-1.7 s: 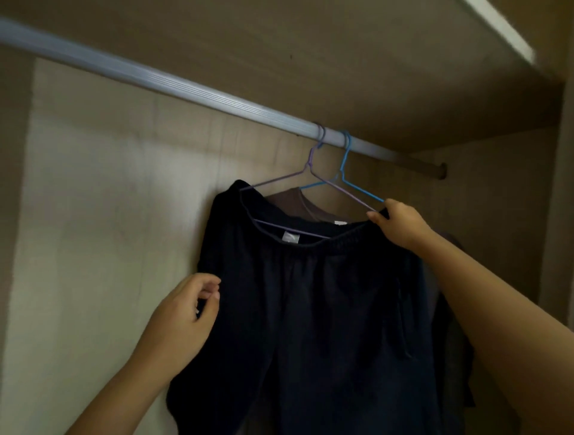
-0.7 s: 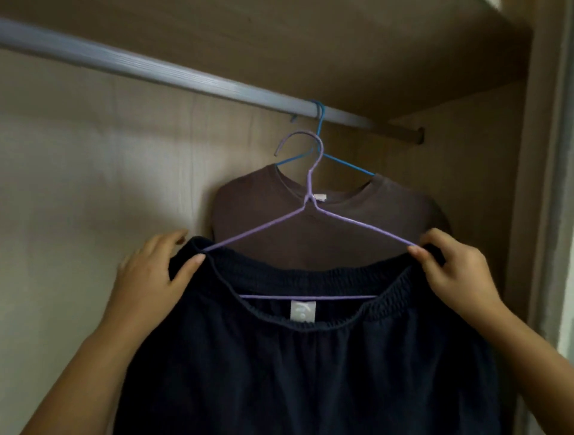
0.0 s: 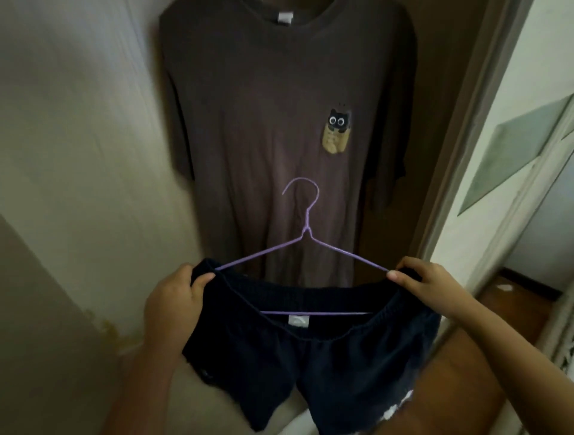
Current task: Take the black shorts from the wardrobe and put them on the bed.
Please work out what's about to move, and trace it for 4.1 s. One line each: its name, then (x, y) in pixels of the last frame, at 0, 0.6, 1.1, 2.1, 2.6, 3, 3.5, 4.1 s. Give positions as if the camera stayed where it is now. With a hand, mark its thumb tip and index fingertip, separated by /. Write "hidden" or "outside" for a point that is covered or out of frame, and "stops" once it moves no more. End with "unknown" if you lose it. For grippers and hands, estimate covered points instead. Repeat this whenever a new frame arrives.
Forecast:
black shorts on purple hanger: (309, 354) outside outside hidden hidden hidden hidden outside
left hand: (206, 271)/(191, 287) outside outside unknown
right hand: (380, 268)/(390, 278) outside unknown

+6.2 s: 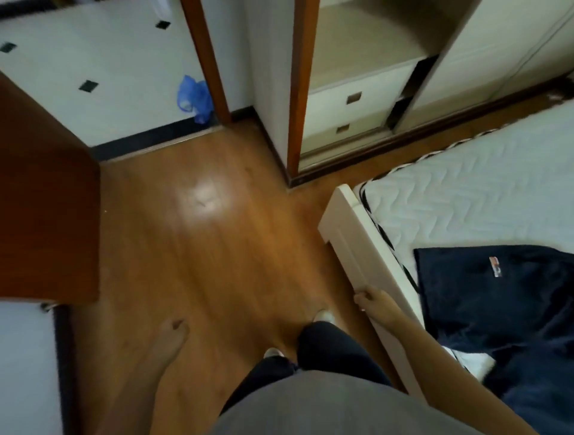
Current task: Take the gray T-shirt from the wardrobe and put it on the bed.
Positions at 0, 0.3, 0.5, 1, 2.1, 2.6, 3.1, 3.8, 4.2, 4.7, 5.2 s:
right hand: (355, 296)/(353, 292) (370, 210)/(371, 209) (389, 135)/(391, 136) (423, 59)/(426, 63) outside outside outside outside outside outside outside

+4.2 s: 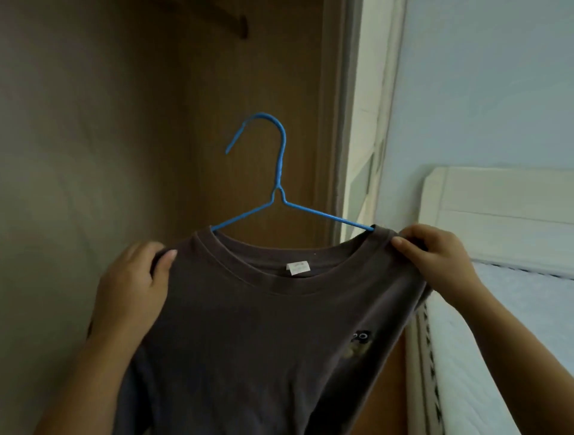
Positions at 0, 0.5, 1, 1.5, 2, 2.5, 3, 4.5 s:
gray cat-print T-shirt on blue hanger: (265, 345) outside outside hidden hidden hidden hidden hidden
left hand: (171, 252)/(162, 257) (323, 329)/(320, 335) outside unknown
right hand: (389, 236)/(389, 246) outside unknown

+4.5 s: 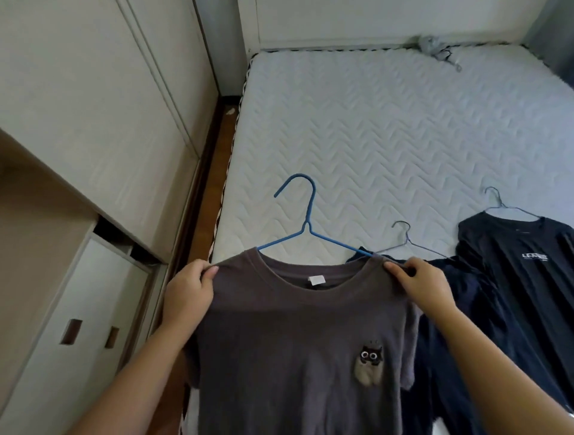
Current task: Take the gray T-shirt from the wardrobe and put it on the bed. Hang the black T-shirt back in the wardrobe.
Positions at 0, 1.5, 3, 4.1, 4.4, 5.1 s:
gray cat-print T-shirt on blue hanger: (300, 359) (294, 300) (304, 302) stops
left hand: (213, 265)/(212, 272) (258, 258)/(256, 252) outside outside outside outside
right hand: (386, 261)/(403, 279) (359, 272)/(364, 261) outside outside outside outside

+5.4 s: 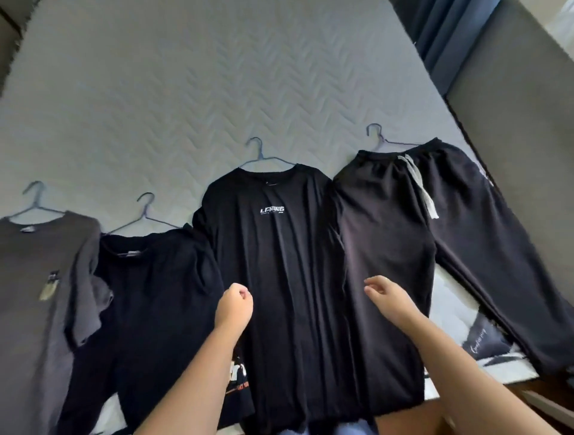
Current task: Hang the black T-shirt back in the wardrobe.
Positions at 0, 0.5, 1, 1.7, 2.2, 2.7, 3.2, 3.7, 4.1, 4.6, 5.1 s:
black Li-Ning T-shirt on blue hanger: (283, 291) (283, 291) (272, 223) (270, 215) (310, 312) (360, 415) outside hidden hidden hidden hidden
left hand: (243, 293)/(249, 294) (223, 219)/(218, 213) (213, 192)/(204, 191) (203, 182)/(204, 187) (236, 286)/(235, 289) (227, 405)/(230, 423) outside unknown
right hand: (365, 290)/(362, 284) (322, 201)/(323, 196) (318, 179)/(323, 176) (330, 162)/(329, 169) (394, 245)/(392, 253) (434, 298)/(430, 295) outside outside unknown

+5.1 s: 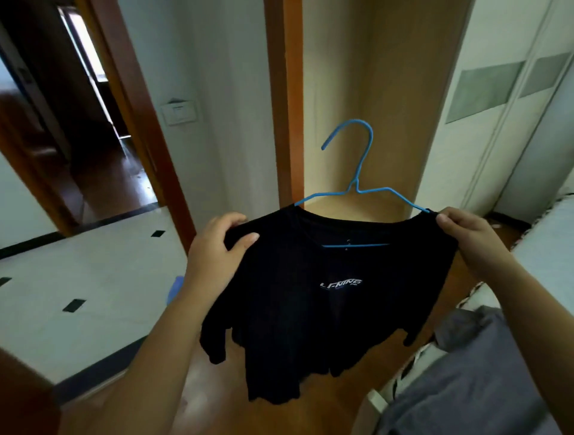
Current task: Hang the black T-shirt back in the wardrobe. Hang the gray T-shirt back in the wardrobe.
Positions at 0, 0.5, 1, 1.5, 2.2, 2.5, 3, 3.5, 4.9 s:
black Li-Ning T-shirt on blue hanger: (323, 300) (399, 189) (406, 152) (384, 96) (333, 57) (310, 62) (307, 67) (322, 60) (322, 60)
left hand: (252, 227)/(247, 216) (354, 133)/(353, 141) (371, 107)/(368, 114) (336, 64)/(330, 65) outside outside outside (351, 76)/(351, 66) (337, 295)/(339, 298)
right hand: (433, 208)/(429, 228) (485, 154)/(481, 159) (495, 115)/(490, 120) (423, 56)/(419, 64) outside/(326, 9) outside/(300, 5) (296, 8)/(295, 15) (331, 101)/(330, 100) outside

